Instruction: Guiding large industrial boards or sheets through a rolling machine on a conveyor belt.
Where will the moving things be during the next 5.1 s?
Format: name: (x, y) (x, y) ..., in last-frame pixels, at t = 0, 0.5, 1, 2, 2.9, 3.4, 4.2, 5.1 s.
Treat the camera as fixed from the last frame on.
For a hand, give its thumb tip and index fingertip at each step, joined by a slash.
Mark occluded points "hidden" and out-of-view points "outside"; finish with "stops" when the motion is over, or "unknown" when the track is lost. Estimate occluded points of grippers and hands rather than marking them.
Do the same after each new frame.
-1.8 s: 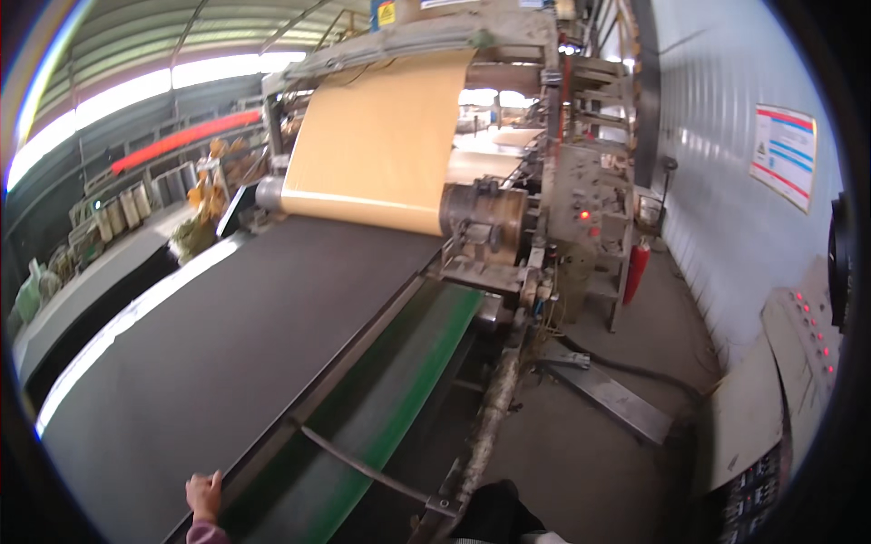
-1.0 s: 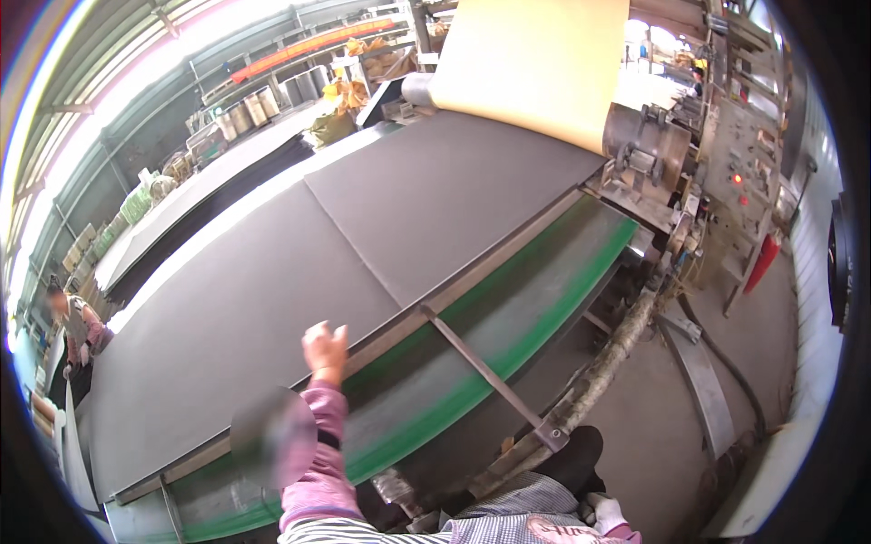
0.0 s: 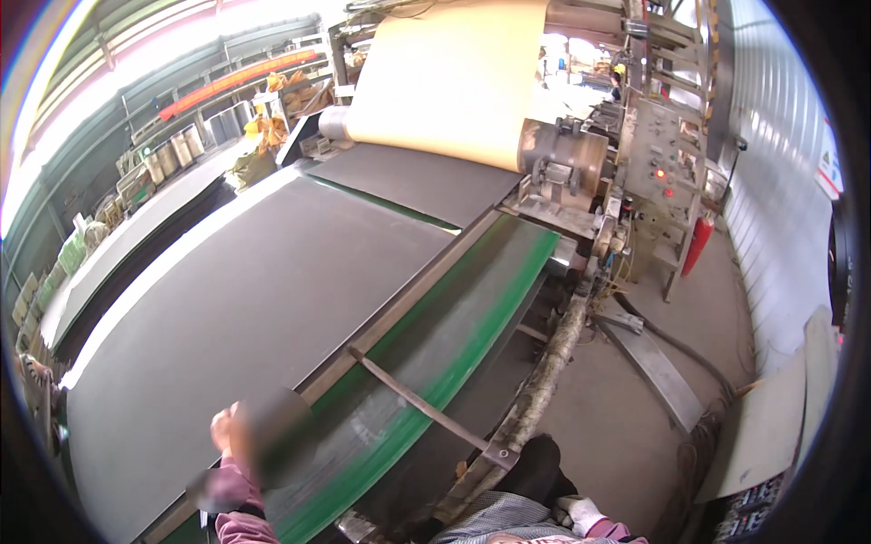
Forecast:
large dark gray sheet: (238, 320) (268, 294) (296, 274) (306, 260) (346, 236) (346, 236) (346, 236) hidden
large dark gray sheet: hidden hidden (76, 432) (76, 432) (146, 387) (194, 351) (259, 301) (286, 277)
left hand: (239, 408)/(231, 414) (266, 406)/(260, 422) (293, 378)/(291, 376) (265, 403)/(263, 415) (316, 352)/(300, 348) (235, 423)/(215, 425) (210, 448)/(211, 463) (286, 390)/(287, 375)

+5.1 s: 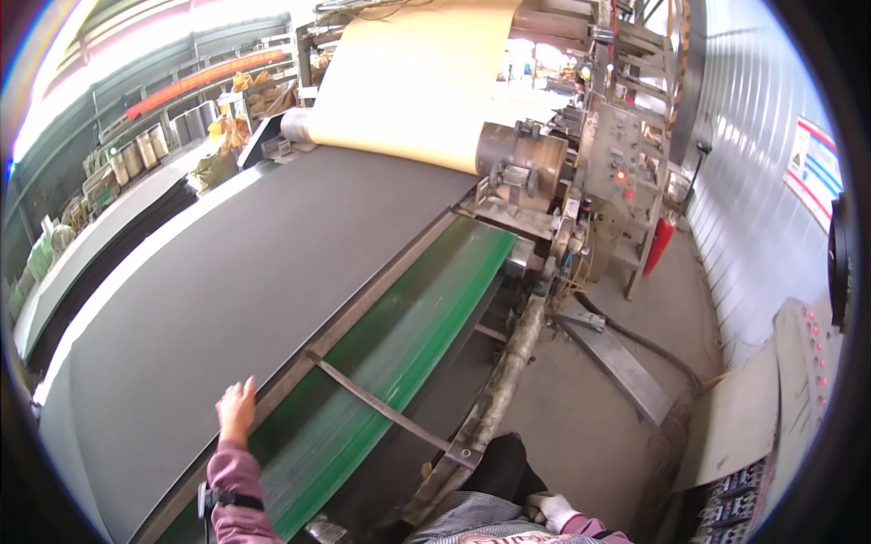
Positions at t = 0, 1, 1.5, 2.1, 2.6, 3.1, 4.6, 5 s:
large dark gray sheet: (245, 279) (284, 256) (300, 244) (329, 225) (329, 225) (329, 225) hidden hidden
large dark gray sheet: hidden hidden hidden (153, 368) (183, 336) (223, 303) (252, 274) (279, 259)
left hand: (249, 395)/(250, 379) (205, 430)/(204, 441) (293, 360)/(279, 368) (198, 443)/(179, 448) (263, 382)/(250, 387) (178, 453)/(182, 471) (263, 386)/(258, 391) (206, 427)/(204, 438)

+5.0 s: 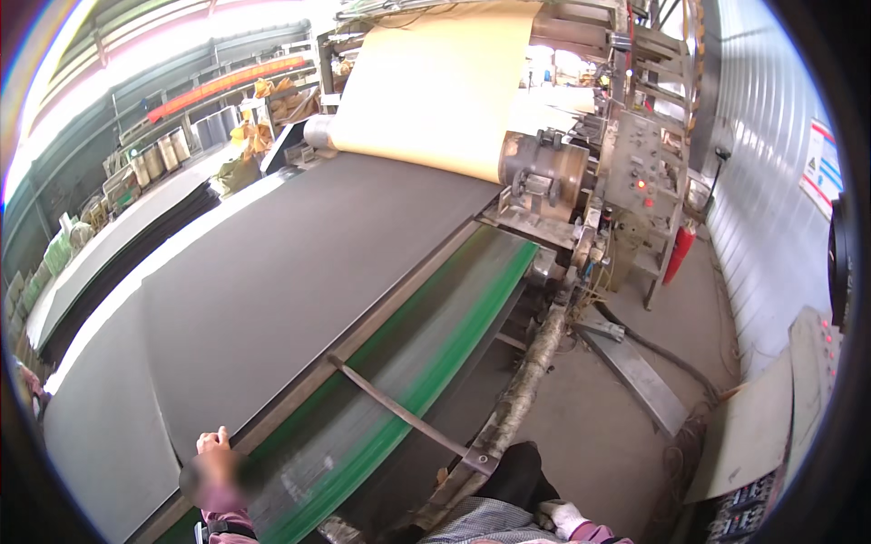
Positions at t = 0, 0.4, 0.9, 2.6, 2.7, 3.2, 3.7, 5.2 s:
large dark gray sheet: (299, 265) (324, 251) (350, 239) hidden hidden hidden hidden hidden
large dark gray sheet: (102, 415) (102, 415) (153, 368) (254, 293) (256, 289) (270, 280) (245, 282) (322, 232)
large dark gray sheet: hidden hidden hidden (67, 424) (67, 424) (67, 424) (67, 424) (173, 361)
left hand: (221, 427)/(219, 438) (303, 369)/(290, 382) (220, 415)/(201, 412) (285, 384)/(269, 400) (301, 370)/(284, 386) (210, 439)/(211, 451) (282, 387)/(273, 392) (210, 437)/(193, 441)

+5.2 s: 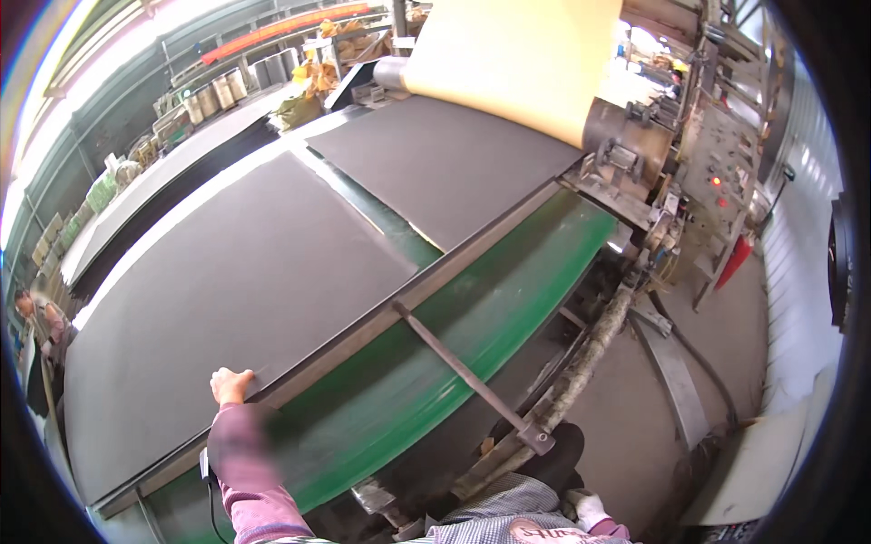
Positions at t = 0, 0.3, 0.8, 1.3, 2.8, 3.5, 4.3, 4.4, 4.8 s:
large dark gray sheet: (225, 292) (266, 262) (310, 238) (341, 226) (389, 196) (473, 143) stops
large dark gray sheet: hidden hidden hidden hidden (147, 345) (177, 329) (256, 273) (268, 264) (304, 243)
left hand: (252, 373)/(232, 375) (322, 336)/(304, 333) (232, 388)/(230, 403) (348, 320)/(328, 337) (277, 369)/(267, 365) (390, 283)/(369, 270) (332, 333)/(313, 335) (327, 329)/(312, 325) (215, 394)/(217, 409)
right hand: (570, 493)/(566, 498) (569, 494)/(567, 501) (570, 493)/(566, 501) (570, 493)/(568, 501) (502, 482)/(502, 495) (513, 480)/(510, 488) (513, 476)/(507, 483) stops

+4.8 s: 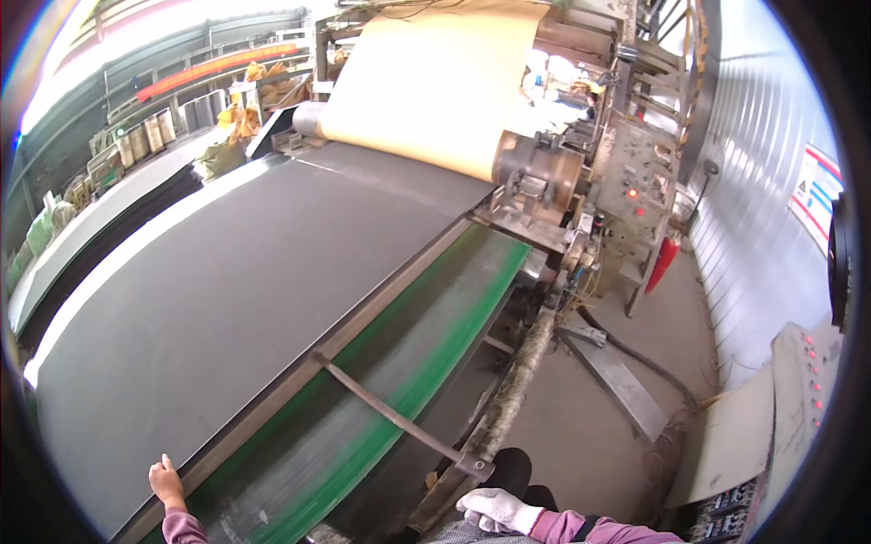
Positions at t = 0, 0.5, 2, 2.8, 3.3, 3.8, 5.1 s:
large dark gray sheet: (225, 299) (251, 284) (285, 250) (340, 232) (340, 232) (340, 232) hidden
large dark gray sheet: hidden hidden (85, 408) (137, 377) (179, 331) (217, 306) (260, 273)
left hand: (160, 455)/(165, 471) (252, 389)/(241, 405) (202, 428)/(201, 442) (241, 380)/(231, 379) (210, 412)/(191, 418) (168, 436)/(170, 446) (242, 399)/(241, 389)

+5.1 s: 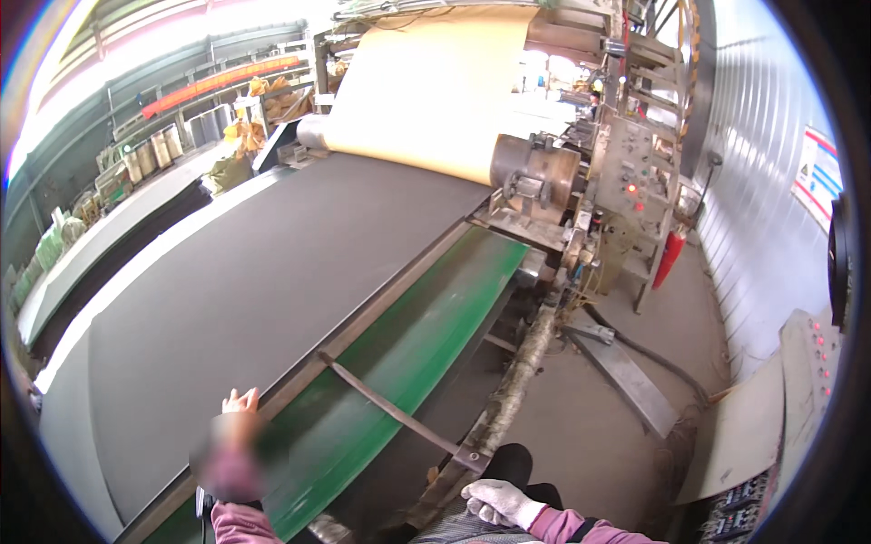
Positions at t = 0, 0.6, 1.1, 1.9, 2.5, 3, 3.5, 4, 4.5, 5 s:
large dark gray sheet: (265, 279) (283, 267) (303, 255) (387, 186) (387, 186) (387, 186) hidden hidden hidden hidden
large dark gray sheet: (65, 428) (65, 428) (65, 428) (162, 365) (209, 320) (243, 300) (249, 289) (261, 275) (274, 268) (309, 254)
left hand: (252, 401)/(252, 391) (231, 424)/(224, 430) (320, 357)/(301, 357) (196, 432)/(181, 436) (200, 423)/(200, 416) (224, 424)/(218, 441) (313, 352)/(297, 359) (209, 438)/(206, 453) (263, 386)/(259, 398) (246, 405)/(242, 414)

